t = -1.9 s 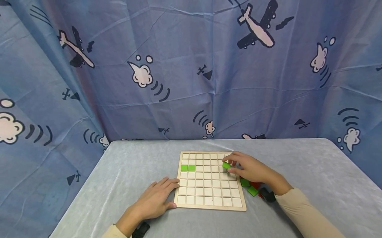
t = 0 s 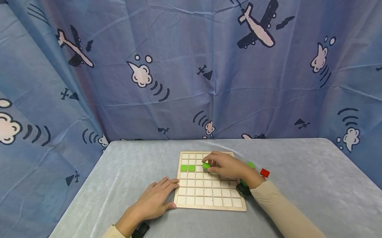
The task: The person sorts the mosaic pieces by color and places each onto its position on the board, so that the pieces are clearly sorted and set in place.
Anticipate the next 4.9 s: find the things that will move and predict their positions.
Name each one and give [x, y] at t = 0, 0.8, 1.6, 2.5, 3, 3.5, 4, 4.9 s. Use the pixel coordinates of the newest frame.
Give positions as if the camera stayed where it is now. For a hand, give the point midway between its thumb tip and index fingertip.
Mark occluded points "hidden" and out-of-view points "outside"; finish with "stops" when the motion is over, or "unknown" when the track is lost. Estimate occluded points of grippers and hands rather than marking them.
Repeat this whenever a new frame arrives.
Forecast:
green square tile: [206, 165] [202, 167] stops
right hand: [211, 166] [206, 167] [205, 168] [205, 169] [205, 168] [205, 168] [205, 168] [229, 173]

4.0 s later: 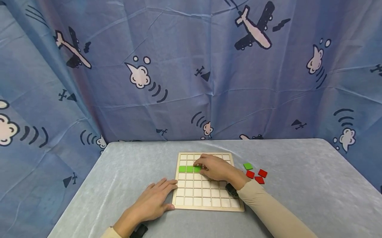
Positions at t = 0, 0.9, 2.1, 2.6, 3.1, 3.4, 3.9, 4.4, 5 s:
right hand: [203, 169] [227, 173] [254, 193] stops

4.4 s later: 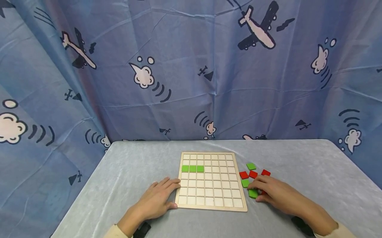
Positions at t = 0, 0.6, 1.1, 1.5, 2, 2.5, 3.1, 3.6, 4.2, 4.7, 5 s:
green square tile: [253, 194] [253, 192] [253, 191] [251, 190] [249, 189] [246, 187] [242, 183] [237, 180] [232, 178] [226, 173] [223, 170]
right hand: [256, 195] [255, 193] [256, 192] [254, 191] [252, 190] [250, 188] [246, 184] [241, 181] [236, 179] [231, 174] [227, 171]

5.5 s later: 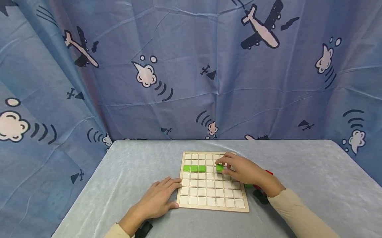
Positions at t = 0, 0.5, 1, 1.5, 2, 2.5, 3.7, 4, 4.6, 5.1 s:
green square tile: [220, 169] [213, 166] [212, 166] [209, 168] stops
right hand: [224, 168] [218, 166] [216, 167] [214, 169] [214, 169] [214, 169] [214, 169] [214, 169] [214, 168] [230, 166]

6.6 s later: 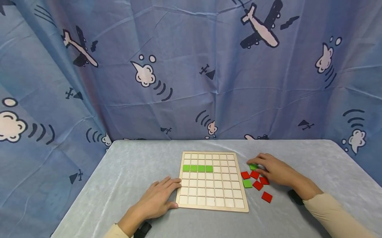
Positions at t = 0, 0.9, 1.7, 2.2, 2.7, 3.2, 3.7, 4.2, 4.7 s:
green square tile: [253, 167] [254, 166] [254, 166] [255, 165] [255, 164] [252, 162] [248, 163] [243, 162] [240, 163]
right hand: [257, 168] [258, 168] [258, 167] [259, 166] [259, 165] [256, 163] [252, 164] [248, 163] [244, 163]

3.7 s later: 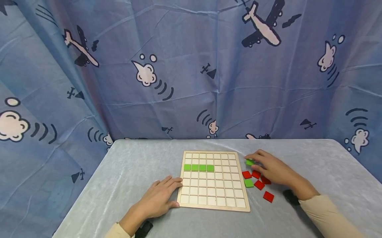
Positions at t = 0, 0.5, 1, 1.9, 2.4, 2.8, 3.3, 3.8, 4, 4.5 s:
green square tile: [249, 162] [245, 162] [242, 162] [227, 162] [220, 163] [214, 162] [214, 165] [218, 167] stops
right hand: [254, 163] [250, 163] [246, 162] [232, 164] [224, 165] [219, 164] [219, 165] [222, 167] stops

